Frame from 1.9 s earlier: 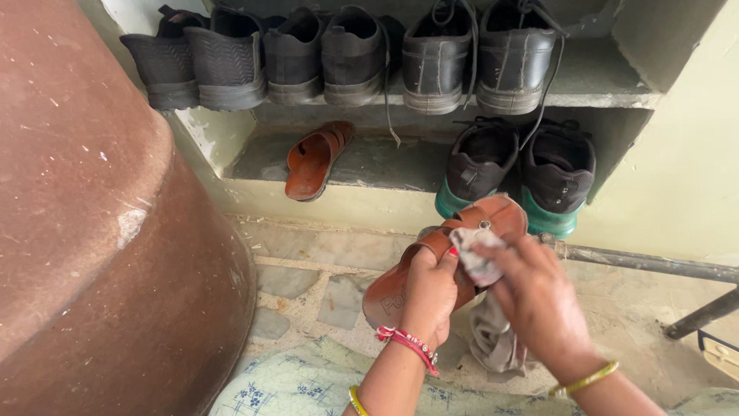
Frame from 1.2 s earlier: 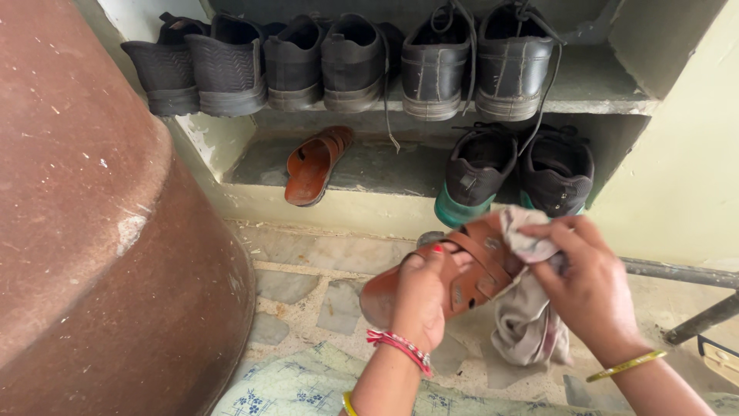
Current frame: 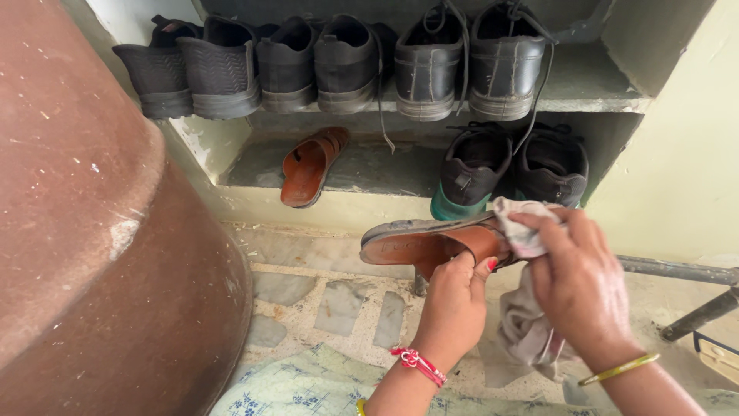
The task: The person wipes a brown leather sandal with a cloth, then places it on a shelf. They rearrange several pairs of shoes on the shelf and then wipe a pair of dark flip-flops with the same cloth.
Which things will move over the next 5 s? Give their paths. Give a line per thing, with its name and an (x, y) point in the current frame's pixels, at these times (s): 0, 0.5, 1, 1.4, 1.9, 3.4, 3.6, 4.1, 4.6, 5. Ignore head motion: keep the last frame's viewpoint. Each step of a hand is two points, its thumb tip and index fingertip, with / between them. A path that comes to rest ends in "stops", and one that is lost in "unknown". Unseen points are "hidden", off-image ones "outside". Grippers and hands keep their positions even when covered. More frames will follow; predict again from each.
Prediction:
brown leather sandal: (454, 240) (453, 247) (450, 248) (452, 254) (457, 250) (461, 255) (459, 257) (458, 259) (456, 272) (453, 270)
light grey cloth: (527, 291) (532, 290) (543, 324) (512, 289) (482, 307) (496, 312) (503, 304) (499, 313) (533, 293) (539, 294)
left hand: (493, 260)/(487, 266) (482, 252)/(495, 248) (491, 276)/(465, 244) (464, 260)/(460, 238) (441, 244)/(457, 229) (442, 247)/(452, 236) (443, 246)/(454, 238) (446, 249)/(456, 238) (467, 266)/(478, 262) (467, 265)/(478, 258)
right hand: (534, 247)/(520, 215) (550, 246)/(538, 217) (530, 269)/(524, 250) (525, 246)/(527, 221) (490, 284)/(477, 249) (517, 279)/(503, 250) (522, 264)/(514, 241) (517, 275)/(506, 250) (534, 259)/(515, 230) (545, 251)/(526, 228)

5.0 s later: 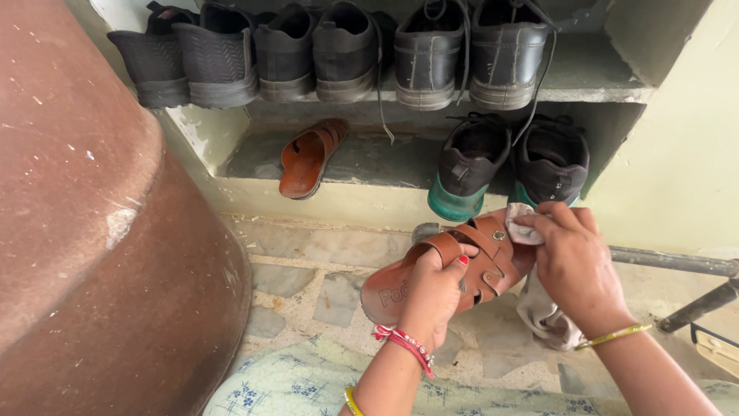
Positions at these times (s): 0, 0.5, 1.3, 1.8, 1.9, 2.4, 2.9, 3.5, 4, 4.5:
brown leather sandal: (453, 265) (454, 265) (453, 256) (451, 252) (447, 256) (445, 254) (515, 269) (446, 257) (434, 245) (432, 234)
light grey cloth: (538, 289) (556, 301) (488, 249) (513, 290) (516, 285) (490, 285) (572, 254) (536, 276) (482, 283) (493, 289)
left hand: (466, 259)/(477, 253) (466, 260)/(477, 256) (455, 244)/(466, 230) (447, 243)/(459, 234) (459, 247)/(467, 235) (467, 240)/(471, 218) (443, 220)/(447, 213) (396, 210)/(449, 202) (393, 217)/(425, 196) (408, 215)/(418, 193)
right hand: (545, 246)/(525, 223) (562, 251)/(543, 224) (510, 268)/(487, 225) (523, 242)/(514, 218) (534, 238)/(522, 211) (470, 293)/(472, 221) (561, 248)/(550, 206) (555, 242)/(542, 209) (463, 293)/(458, 255) (486, 265)/(496, 248)

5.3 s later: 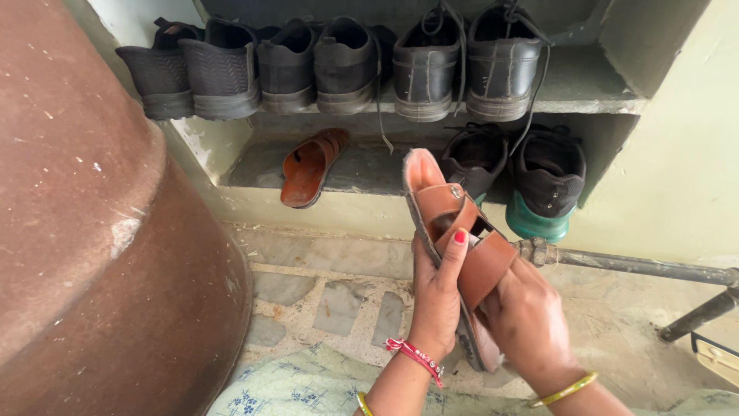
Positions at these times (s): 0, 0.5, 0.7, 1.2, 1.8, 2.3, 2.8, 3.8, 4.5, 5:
brown leather sandal: (462, 252) (461, 258) (483, 257) (490, 256) (480, 260) (476, 262) (447, 250) (388, 236) (488, 262) (479, 263)
light grey cloth: (475, 239) (467, 234) (521, 357) (515, 361) (508, 366) (498, 370) (458, 234) (496, 337) (513, 366) (508, 372)
left hand: (456, 233)/(443, 209) (449, 232)/(447, 209) (482, 240)/(477, 218) (493, 242)/(483, 225) (474, 239)/(476, 222) (465, 240)/(469, 222) (434, 232)/(450, 213) (356, 211)/(377, 190) (487, 247)/(480, 224) (465, 239)/(477, 233)
right hand: (486, 284)/(485, 269) (480, 306)/(483, 300) (507, 299)/(498, 274) (499, 293)/(493, 276) (488, 298)/(480, 277) (485, 305)/(474, 277) (476, 313)/(468, 299) (499, 321)/(484, 325) (488, 296)/(478, 253) (481, 306)/(473, 289)

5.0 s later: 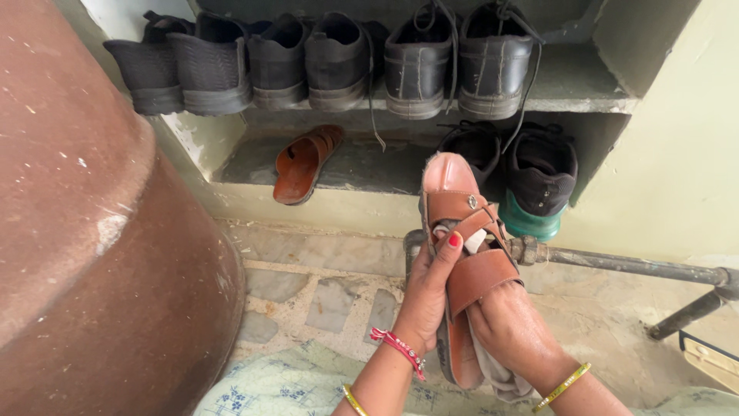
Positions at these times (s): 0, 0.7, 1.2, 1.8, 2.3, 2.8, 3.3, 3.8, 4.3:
brown leather sandal: (468, 259) (475, 259) (467, 259) (466, 260) (388, 240) (373, 239) (389, 247) (419, 249) (462, 251)
light grey cloth: (497, 367) (490, 365) (482, 361) (491, 362) (443, 303) (434, 303) (502, 283) (472, 266) (496, 303)
left hand: (453, 235)/(466, 229) (470, 245)/(470, 226) (476, 250)/(461, 226) (459, 242)/(459, 227) (363, 219)/(379, 207) (337, 221)/(363, 211) (339, 213)/(386, 203) (404, 216)/(406, 205) (472, 242)/(451, 216)
right hand: (470, 302)/(463, 285) (474, 290)/(466, 254) (480, 305)/(473, 269) (479, 292)/(467, 276) (450, 316)/(416, 280) (453, 331)/(410, 303) (504, 280)/(480, 253) (464, 288)/(463, 212) (503, 266)/(511, 234)

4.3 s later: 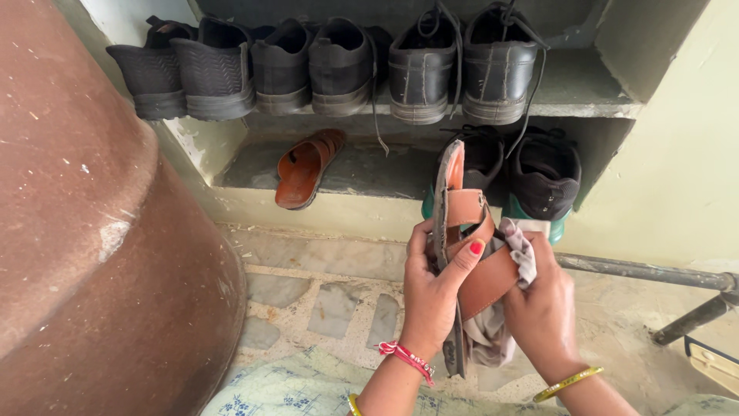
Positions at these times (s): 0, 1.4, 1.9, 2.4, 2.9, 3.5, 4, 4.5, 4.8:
brown leather sandal: (465, 254) (400, 249) (467, 264) (458, 262) (395, 248) (394, 251) (379, 241) (370, 242) (364, 234)
light grey cloth: (499, 306) (492, 299) (484, 333) (473, 326) (439, 300) (445, 299) (431, 274) (456, 282) (477, 278)
left hand: (476, 246)/(454, 218) (368, 220)/(374, 210) (453, 239)/(447, 222) (443, 231)/(450, 224) (363, 215)/(387, 200) (363, 223)/(373, 225) (372, 223)/(371, 221) (356, 217)/(352, 216) (332, 214)/(333, 203)
right hand: (506, 269)/(514, 237) (488, 259)/(501, 229) (478, 289)/(471, 267) (474, 292)/(465, 278) (452, 316)/(438, 295) (453, 325)/(437, 288) (466, 311)/(435, 274) (478, 312)/(451, 280) (499, 297)/(477, 280)

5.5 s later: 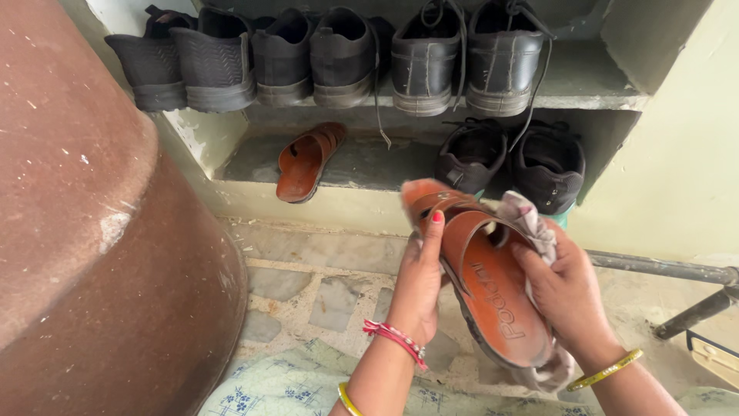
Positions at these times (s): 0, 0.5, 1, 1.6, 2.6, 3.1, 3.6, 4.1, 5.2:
brown leather sandal: (476, 268) (467, 263) (405, 242) (462, 237) (489, 242) (460, 248) (452, 253) (457, 253) (445, 236)
light grey cloth: (533, 248) (526, 259) (492, 299) (549, 262) (549, 293) (544, 243) (480, 245) (564, 246) (554, 253)
left hand: (435, 216)/(447, 220) (444, 247)/(418, 221) (380, 245)/(364, 226) (425, 256)/(427, 208) (425, 235)/(454, 232) (450, 236)/(463, 229) (457, 240)/(468, 230) (478, 249)/(478, 247) (453, 228)/(457, 221)
right hand: (515, 245)/(509, 226) (503, 251)/(506, 231) (489, 289)/(472, 263) (556, 225)/(554, 198) (552, 226)/(544, 224) (531, 232)/(556, 211) (503, 279)/(482, 237) (558, 232)/(568, 212) (564, 233)/(572, 213)

